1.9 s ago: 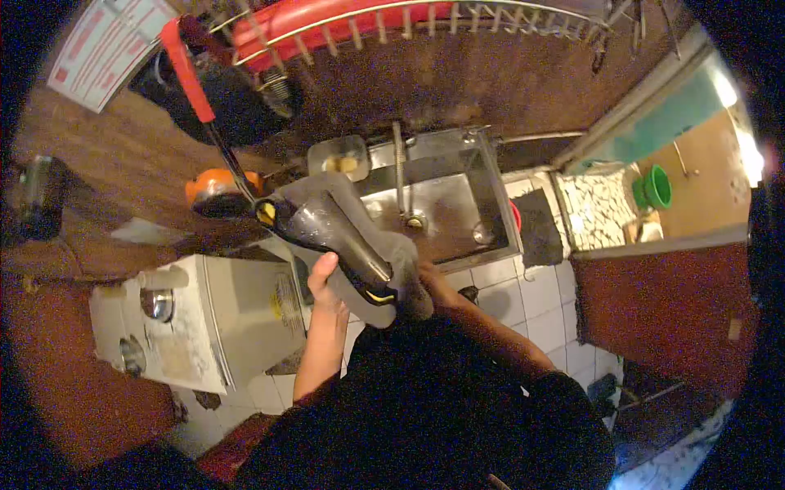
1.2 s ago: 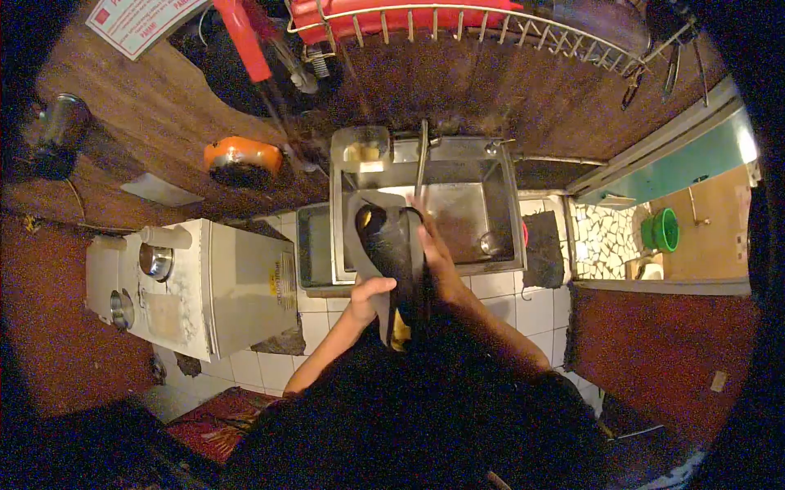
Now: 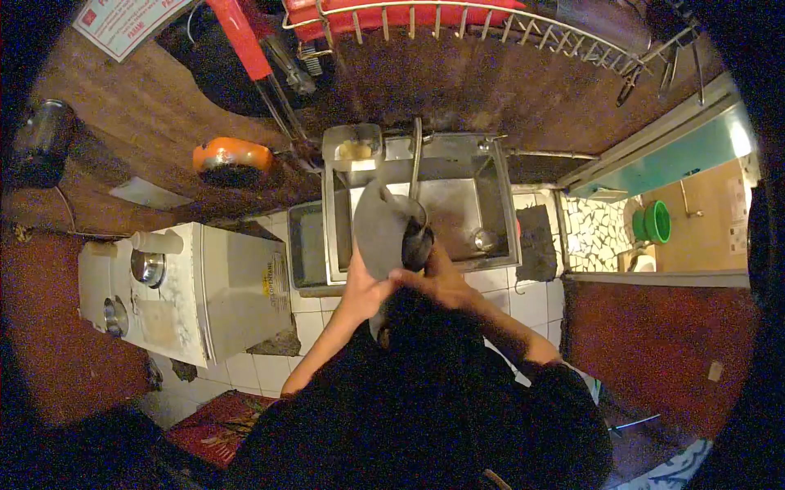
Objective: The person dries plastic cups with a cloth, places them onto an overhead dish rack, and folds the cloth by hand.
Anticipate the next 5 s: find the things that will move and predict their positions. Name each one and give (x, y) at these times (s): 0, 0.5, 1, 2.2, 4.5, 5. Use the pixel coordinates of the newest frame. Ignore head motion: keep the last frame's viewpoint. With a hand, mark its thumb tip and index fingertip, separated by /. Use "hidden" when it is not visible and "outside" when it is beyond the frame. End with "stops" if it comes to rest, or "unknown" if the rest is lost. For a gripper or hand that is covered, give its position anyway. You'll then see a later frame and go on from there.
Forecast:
translucent plastic cup: (412, 243) (436, 211) (397, 295) (491, 210) (416, 267) (417, 288)
gray and yellow cloth: (383, 233) (414, 263) (367, 242) hidden (390, 277) (401, 284)
left hand: (396, 273)/(377, 230) (419, 288)/(424, 246) (339, 222)/(376, 217) unknown
right hand: (392, 272)/(404, 218) (430, 234)/(411, 228) (389, 325)/(392, 268) (502, 217)/(485, 187) (415, 308)/(410, 276) (426, 327)/(407, 287)

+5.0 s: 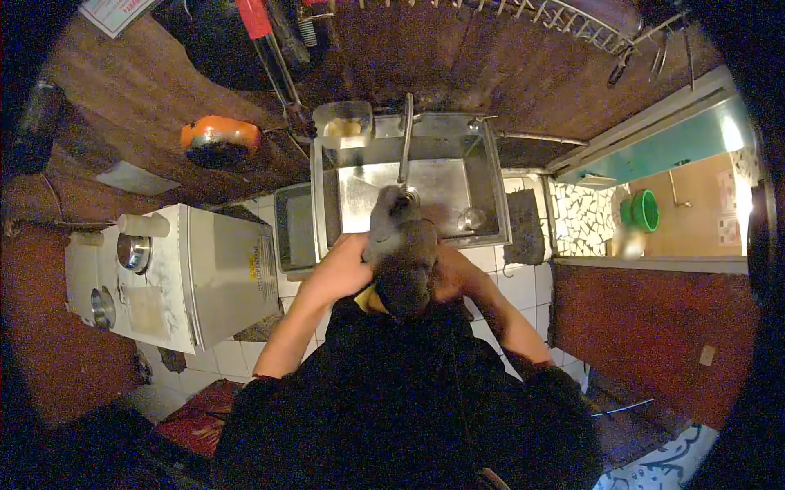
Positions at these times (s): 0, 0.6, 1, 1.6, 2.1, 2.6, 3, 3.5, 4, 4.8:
translucent plastic cup: (411, 257) (414, 270) (437, 269) (439, 243) (442, 258) (421, 245) (426, 244) (410, 236) (418, 214) (414, 215)
gray and yellow cloth: (395, 251) (391, 263) (404, 273) (379, 271) (388, 300) (395, 289) (382, 285) (391, 269) (399, 260) (400, 280)
left hand: (383, 265)/(387, 248) (406, 286)/(394, 244) (408, 322)/(423, 262) (399, 296)/(402, 262) (394, 294)/(397, 269) (408, 305)/(407, 283) (385, 284)/(391, 253) (398, 282)/(393, 256) (398, 265)/(395, 243) (401, 252)/(388, 229)
right hand: (420, 298)/(400, 257) (409, 289)/(402, 248) (423, 303)/(412, 248) (453, 242)/(437, 232) (454, 248)/(461, 232) (453, 211)/(437, 210) (452, 215)/(451, 205) (439, 194)/(442, 181) (425, 198)/(404, 194) (425, 194)/(423, 184)

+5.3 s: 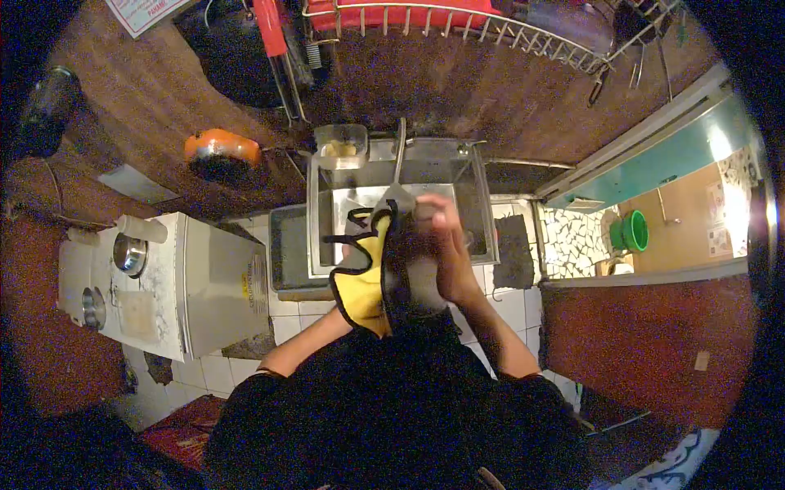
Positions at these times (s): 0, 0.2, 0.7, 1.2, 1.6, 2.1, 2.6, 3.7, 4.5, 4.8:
translucent plastic cup: (420, 251) (450, 224) (425, 223) (421, 245) (431, 237) (426, 232) (412, 242) (407, 230) (412, 233) (435, 248)
gray and yellow cloth: (374, 263) (377, 267) (362, 282) (415, 306) (424, 289) (383, 282) (416, 297) (373, 277) (371, 274) (433, 302)
left hand: (378, 227)/(403, 224) (381, 235)/(392, 225) (372, 247)/(383, 233) (431, 322)/(437, 292) (436, 298)/(419, 248) (353, 271)/(372, 265) (419, 314)/(431, 291) (415, 277)/(415, 252) (427, 299)/(422, 255) (435, 315)/(437, 270)
right hand: (443, 214)/(424, 203) (481, 185)/(447, 186) (427, 235)/(445, 198) (443, 211)/(410, 226) (456, 206)/(428, 214) (476, 210)/(453, 213) (433, 204)/(394, 221) (403, 205)/(407, 200) (411, 215)/(400, 213) (458, 217)/(414, 203)

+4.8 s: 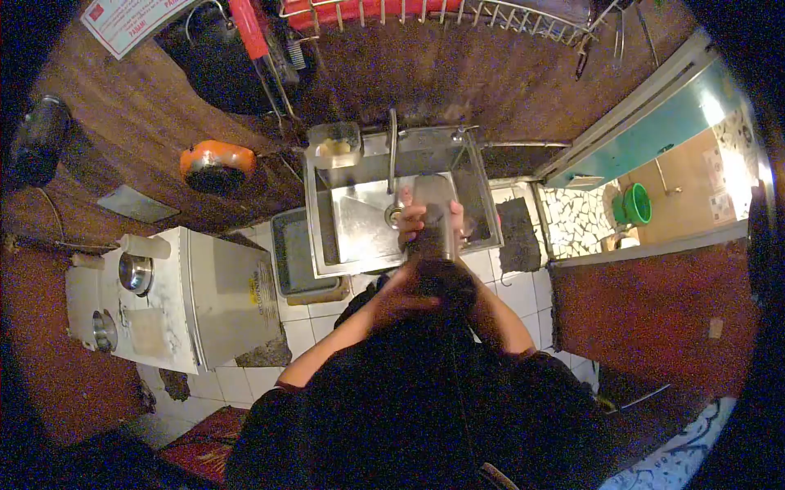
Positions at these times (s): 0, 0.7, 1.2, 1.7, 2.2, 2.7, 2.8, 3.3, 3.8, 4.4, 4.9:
translucent plastic cup: (435, 233) (458, 248) (501, 296) (499, 306) (515, 281) (521, 310) (515, 302) (532, 322) (515, 323) (523, 312) (519, 303)
gray and yellow cloth: (439, 288) (452, 275) (502, 330) (485, 346) (529, 337) (545, 343) (558, 339) (505, 343) (496, 348) (482, 356) (481, 362)
left hand: (442, 301)/(440, 255) (487, 291)/(468, 255) (523, 344)/(507, 306) (531, 347)/(514, 317) (517, 343)/(508, 316) (548, 343)/(517, 299) (564, 356)/(534, 307) (491, 326)/(485, 300) (504, 329)/(471, 304) (474, 326)/(475, 299) (482, 322)/(480, 295)
right hand: (455, 200)/(410, 190) (469, 227)/(450, 229) (512, 266)/(474, 274) (508, 288)/(482, 293) (523, 276)/(499, 276) (516, 331)/(508, 299) (512, 313)/(508, 288) (541, 333)/(524, 302) (530, 339)/(518, 302) (517, 349)/(525, 286) (516, 327)/(527, 272)

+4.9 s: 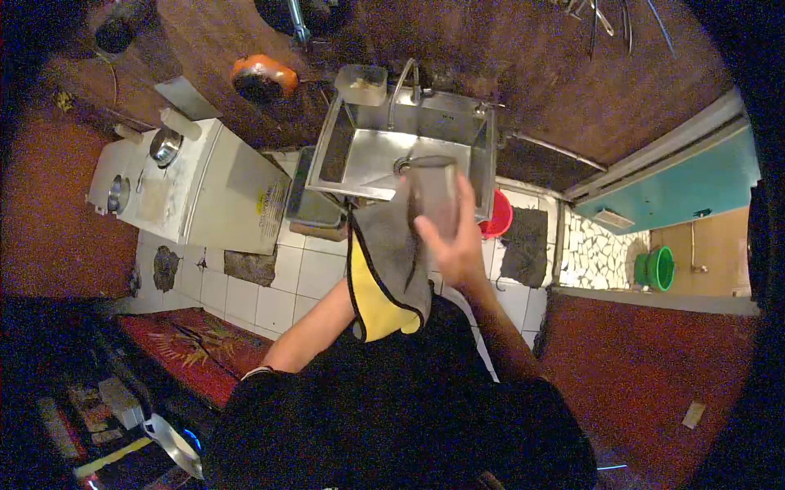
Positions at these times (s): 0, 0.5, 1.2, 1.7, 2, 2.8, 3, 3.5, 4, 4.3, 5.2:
translucent plastic cup: (434, 202) (462, 215) (469, 213) (494, 220) (484, 220) (456, 245) (448, 253) (429, 268) (425, 265) (441, 249) hidden
gray and yellow cloth: (386, 269) (410, 283) (442, 270) (435, 306) (391, 259) (432, 266) (428, 273) (387, 255) (368, 286) (407, 263) (423, 272)
left hand: (396, 218)/(409, 199) (421, 269)/(403, 240) (464, 284)/(455, 236) (438, 302)/(453, 275) (391, 231)/(386, 222) (439, 300)/(455, 247) (419, 303)/(439, 234) (381, 240)/(384, 222) (383, 280)/(386, 264) (401, 261)/(400, 221) (419, 295)/(432, 262)
right hand: (421, 223)/(454, 177) (498, 185)/(463, 185) (474, 216)/(471, 204) (501, 219)/(497, 207) (479, 232)/(490, 210) (440, 300)/(443, 261) (437, 300)/(442, 258) (433, 269)/(444, 252) (413, 271)/(439, 227) (433, 239)/(445, 217) (425, 300)/(418, 256)

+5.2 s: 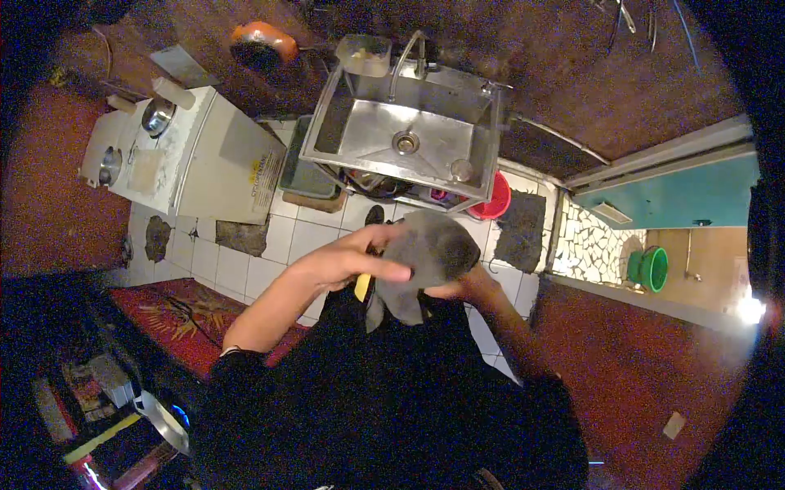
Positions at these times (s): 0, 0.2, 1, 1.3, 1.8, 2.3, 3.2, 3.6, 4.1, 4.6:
translucent plastic cup: hidden hidden hidden hidden (468, 206) (454, 204) (430, 237) (426, 204) (390, 114) outside
gray and yellow cloth: (417, 260) (419, 251) (426, 247) (404, 246) (329, 166) (406, 225) (410, 220) (394, 184) (334, 89) (328, 83)
left hand: (411, 286)/(428, 249) (403, 213)/(420, 214) (417, 245)/(411, 192) (393, 243)/(409, 201) (318, 159)/(309, 138) (410, 223)/(398, 191) (416, 270)/(405, 234) (409, 206)/(409, 200) (324, 69)/(340, 77) (325, 72)/(336, 77)
right hand: (417, 284)/(412, 238) (427, 274)/(430, 229) (414, 292)/(405, 247) (404, 288)/(395, 240) (444, 211)/(484, 173) (444, 186)/(457, 171) (409, 262)/(416, 203) (408, 234)/(424, 166) (394, 145)/(406, 98) outside

